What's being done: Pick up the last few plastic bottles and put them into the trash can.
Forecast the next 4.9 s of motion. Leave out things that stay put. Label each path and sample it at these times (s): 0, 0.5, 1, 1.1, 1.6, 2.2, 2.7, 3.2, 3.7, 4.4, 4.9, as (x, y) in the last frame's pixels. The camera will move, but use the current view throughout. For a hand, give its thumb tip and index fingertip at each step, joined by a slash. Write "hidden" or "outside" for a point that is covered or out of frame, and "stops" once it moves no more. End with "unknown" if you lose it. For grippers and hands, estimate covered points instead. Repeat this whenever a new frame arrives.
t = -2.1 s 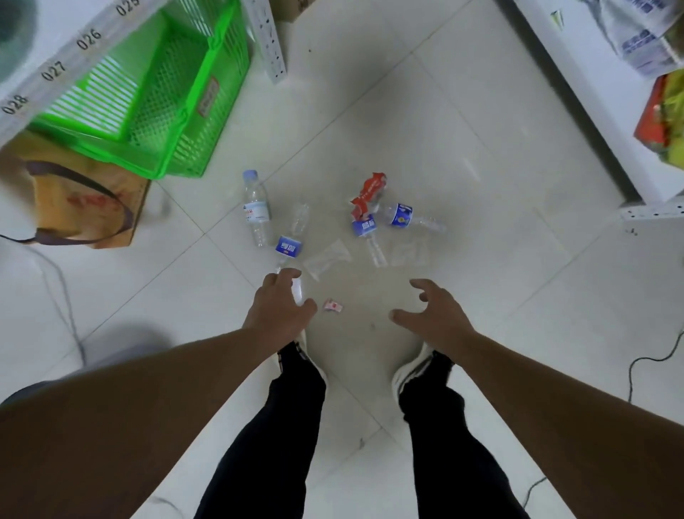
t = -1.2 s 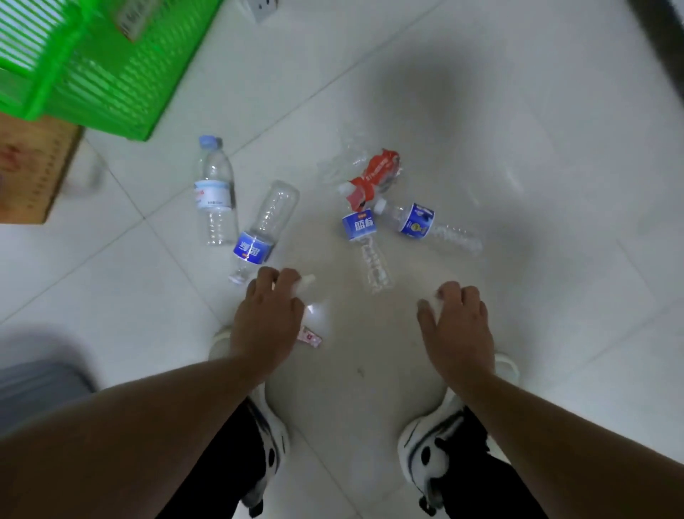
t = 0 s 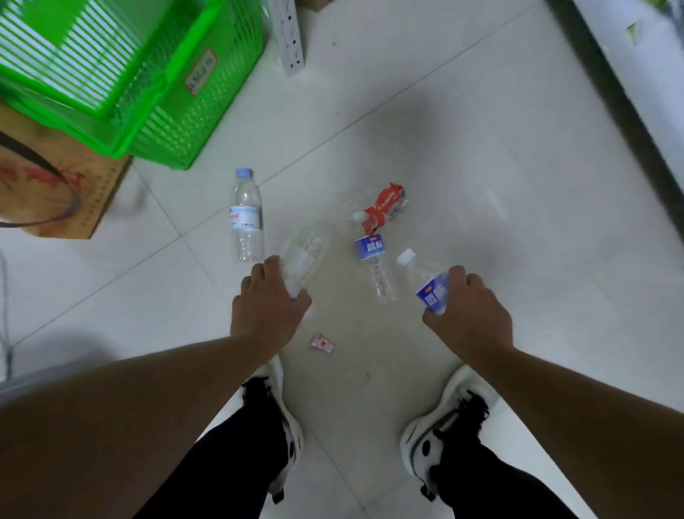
clear bottle with dark blue label: (299, 265) (195, 280) (91, 442) (59, 493) outside outside outside outside outside stops
clear bottle with dark blue label: (436, 293) (391, 300) (345, 435) (305, 471) outside outside outside stops
left hand: (304, 293)/(279, 269) (202, 323)/(167, 295) outside/(32, 463) outside outside outside outside outside outside outside/(32, 482) (198, 437)/(157, 358)
right hand: (423, 316)/(448, 287) (355, 337)/(404, 295) (276, 475)/(344, 396) (231, 512)/(309, 417) outside outside outside (121, 499)/(149, 482) outside/(112, 494) outside/(328, 470) (408, 465)/(447, 401)

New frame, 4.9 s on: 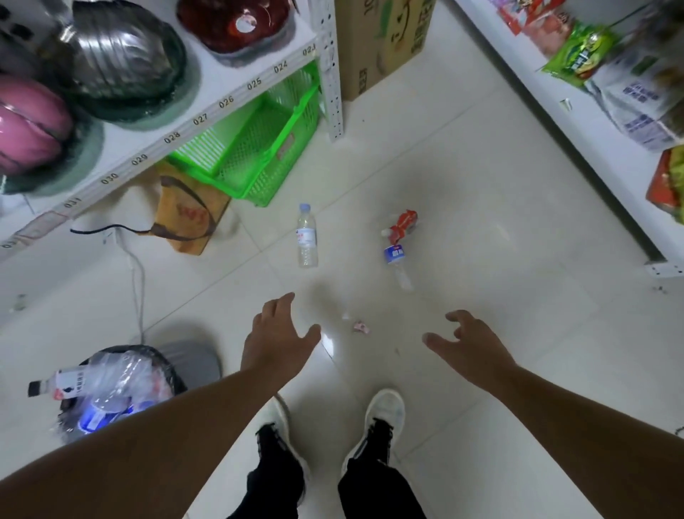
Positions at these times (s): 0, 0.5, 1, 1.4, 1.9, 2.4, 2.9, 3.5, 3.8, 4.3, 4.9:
clear bottle with light blue cap and pale label: (307, 237) (307, 237) (307, 237) (311, 229) (306, 237) (338, 315) (378, 349) (358, 326) (314, 349) (193, 454) (13, 513)
clear bottle with dark blue label: (398, 262) (398, 262) (398, 262) (403, 272) (415, 294) (449, 353) (429, 347) (447, 374) (426, 388) (333, 460) (122, 511)
crumpled red and clear wrapper: (403, 226) (403, 226) (403, 226) (406, 233) (416, 250) (445, 305) (441, 315) (446, 331) (419, 331) (314, 389) (115, 442)
left hand: (318, 325)/(291, 293) (315, 263)/(295, 242) (321, 244)/(302, 228) (322, 247)/(300, 219) (311, 265)/(290, 232) (339, 344)/(325, 320) (361, 356)/(368, 332) (349, 353)/(340, 328) (318, 390)/(294, 364) (205, 496)/(175, 488) outside
right hand: (422, 336)/(444, 317) (386, 273)/(419, 241) (374, 254)/(392, 219) (384, 258)/(394, 234) (394, 271)/(408, 236) (425, 328)/(443, 294) (418, 326)/(438, 309) (423, 351)/(444, 320) (392, 365)/(411, 320) (288, 448)/(293, 395) (72, 507)/(91, 458)

